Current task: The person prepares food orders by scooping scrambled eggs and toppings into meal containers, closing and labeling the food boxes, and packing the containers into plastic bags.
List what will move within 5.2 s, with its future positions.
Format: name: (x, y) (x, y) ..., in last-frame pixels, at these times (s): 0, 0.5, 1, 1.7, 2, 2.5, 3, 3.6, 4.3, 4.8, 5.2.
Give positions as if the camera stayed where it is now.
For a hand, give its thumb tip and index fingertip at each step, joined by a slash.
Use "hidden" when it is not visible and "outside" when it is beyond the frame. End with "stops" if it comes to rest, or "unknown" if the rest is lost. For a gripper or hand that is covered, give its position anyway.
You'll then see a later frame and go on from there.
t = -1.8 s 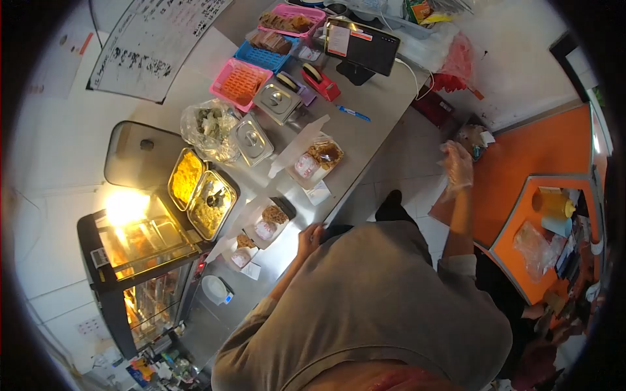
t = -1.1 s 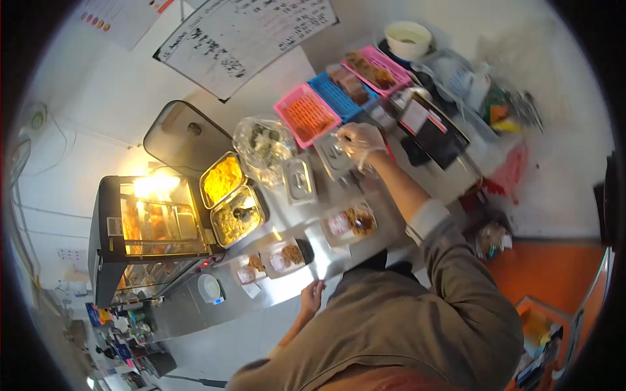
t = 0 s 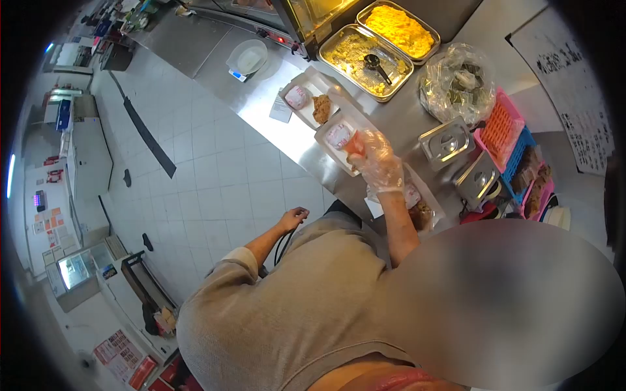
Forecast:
orange sauce packet: hidden hidden hidden hidden hidden (413, 281) (373, 352) (341, 171) (322, 109) stops
left hand: (308, 212)/(307, 213) (323, 225)/(316, 229) (379, 238)/(379, 233) (438, 225)/(444, 219) (439, 212)/(444, 208) (417, 288)/(416, 287) (369, 370)/(372, 371) (300, 183)/(314, 176) (288, 132)/(292, 123) (270, 161)/(270, 159) (272, 181)/(271, 186)
right hand: (361, 152)/(365, 136) (403, 352)/(407, 351) (334, 318)/(334, 316) (250, 243)/(248, 244) (256, 247)/(255, 246) (263, 265)/(263, 264) (258, 287)/(260, 284) (289, 279)/(289, 276) (329, 273)/(330, 271) (411, 270)/(411, 270) (456, 89)/(460, 87)

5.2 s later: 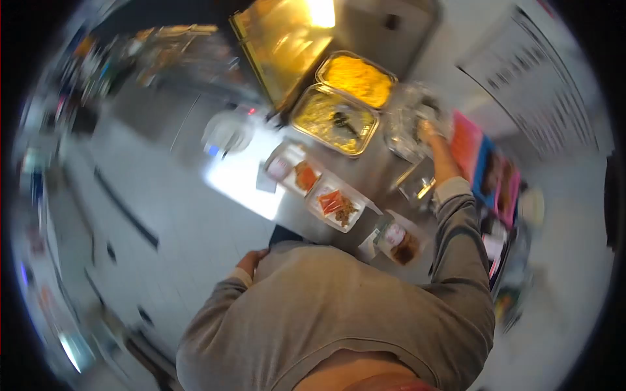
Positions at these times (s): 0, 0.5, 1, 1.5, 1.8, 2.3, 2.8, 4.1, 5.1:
small packet of greens: hidden (433, 116) (283, 167) (276, 167) stops
small packet of greens: hidden hidden hidden hidden hidden (438, 132) (448, 128) (324, 197) (324, 198)
left hand: (269, 248)/(268, 252) (267, 246)/(263, 246) (243, 171)/(244, 169) (246, 152)/(246, 146) (252, 153)/(248, 144) (245, 159)/(243, 154) (241, 153)/(243, 148) (241, 166)/(246, 163) (233, 153)/(238, 150)
right hand: (419, 129)/(421, 126) (427, 120)/(425, 112) (282, 173)/(280, 167) (333, 142)/(336, 133) (423, 133)/(428, 136) (438, 126)/(443, 126) (448, 129)/(447, 132) (320, 208)/(322, 199) (368, 119)/(363, 118)

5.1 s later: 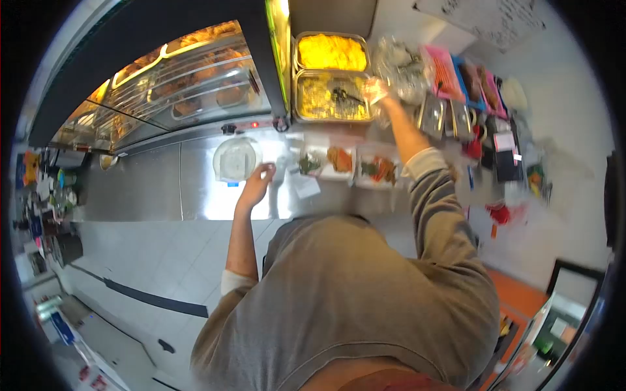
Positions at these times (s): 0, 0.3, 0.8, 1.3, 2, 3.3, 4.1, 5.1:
black serving scoop: (343, 96) (340, 94) (355, 51) (354, 42) (355, 53) (342, 153) (345, 41) (353, 38)
portion of scrambled egg: hidden hidden hidden hidden (350, 56) (327, 168) stops
left hand: (272, 170)/(271, 166) (265, 192)/(259, 191) (280, 209)/(275, 208) (291, 204)/(284, 202) (295, 199)/(289, 198) (280, 215)/(275, 211) (289, 240)/(286, 242) (270, 235)/(269, 235)
right hand: (365, 83)/(359, 84) (346, 98)/(349, 92) (353, 46)/(358, 50) (356, 48)/(357, 42) (349, 56)/(358, 59) (342, 164)/(345, 145) (351, 45)/(346, 34) (349, 32)/(354, 43)

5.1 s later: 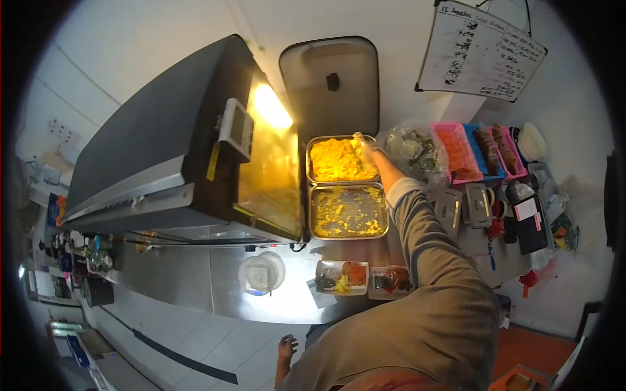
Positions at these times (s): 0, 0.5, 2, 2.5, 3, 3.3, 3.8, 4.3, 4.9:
white order slip: (438, 287) (438, 287) (438, 287) (438, 287) (438, 287) (438, 287) (438, 287) (438, 287) (471, 292)
black serving scoop: (360, 141) (359, 142) (402, 285) (375, 207) (357, 219) stops
portion of scrambled egg: (358, 137) (357, 137) (395, 292) stops
left hand: (292, 336)/(291, 335) (313, 356)/(310, 355) (285, 329)/(287, 326) (305, 328)/(304, 324) (315, 301)/(322, 285) (270, 298)/(294, 286) (266, 277)/(259, 266) (390, 331)/(390, 318) (463, 319)/(471, 297)
right hand: (354, 137)/(363, 144) (350, 150)/(360, 149) (407, 300)/(410, 286) (384, 228)/(382, 216) (323, 267)/(326, 260) (285, 275)/(289, 267) (333, 316)/(333, 312) (440, 342)/(444, 339) (495, 267)/(499, 263)

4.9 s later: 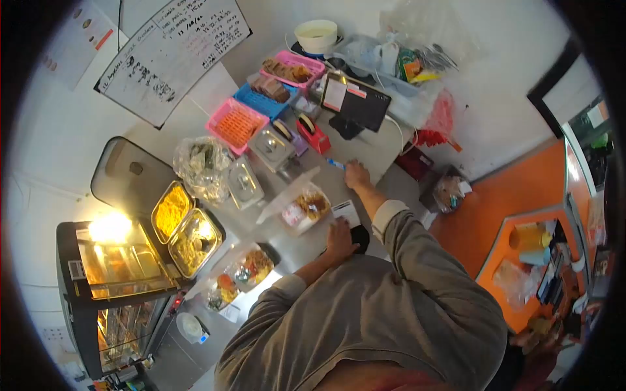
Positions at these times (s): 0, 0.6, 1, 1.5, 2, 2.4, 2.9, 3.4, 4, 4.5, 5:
blue pen: (338, 165) (365, 172) (364, 175) (341, 158) stops
white order slip: (345, 214) (348, 169) (349, 169) (348, 157) stops
left hand: (358, 245)/(344, 221) (364, 199)/(355, 176) (360, 199)/(355, 179) (298, 188)/(288, 189) (295, 219)/(285, 218) (278, 219)/(283, 218) (283, 220)/(288, 218) (282, 217)/(285, 217) (289, 230)/(287, 221) (299, 226)/(296, 210) (308, 230)/(314, 211)
right hand: (347, 173)/(349, 165) (356, 172)/(356, 172) (357, 175)/(356, 171) (330, 164)/(321, 156) (315, 199)/(316, 195) (317, 188)/(318, 192) (319, 185)/(321, 188) (321, 189)/(324, 188) (326, 205)/(327, 204) (332, 214)/(334, 209) (331, 224)/(328, 213)

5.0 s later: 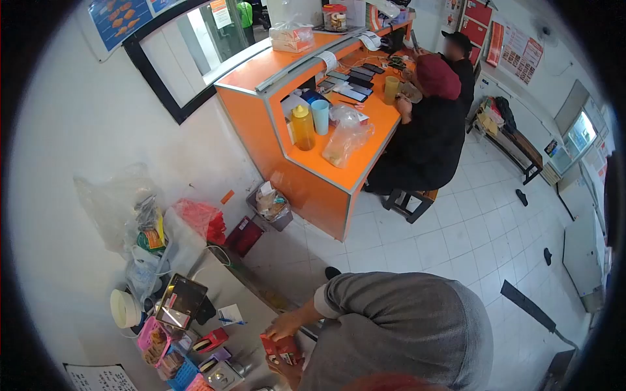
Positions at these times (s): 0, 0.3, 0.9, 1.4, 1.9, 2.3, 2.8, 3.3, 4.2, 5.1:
red cardboard meal box: (281, 348) (278, 349) (283, 346) (277, 340) (287, 350) (272, 360) (271, 353) (285, 354) (270, 335) (271, 334)
white order slip: (231, 315) (231, 315) (231, 315) (231, 315) (231, 315) (231, 315) (231, 315) (230, 315) (263, 343) (266, 344)
right hand: (286, 338)/(275, 340) (285, 339)/(277, 342) (293, 334)/(282, 340) (210, 318)/(209, 316) (213, 338)/(216, 337) (224, 337)/(230, 335) (260, 350)/(260, 342) (233, 312)/(226, 304) (249, 335)/(244, 331) (244, 351)/(246, 346)

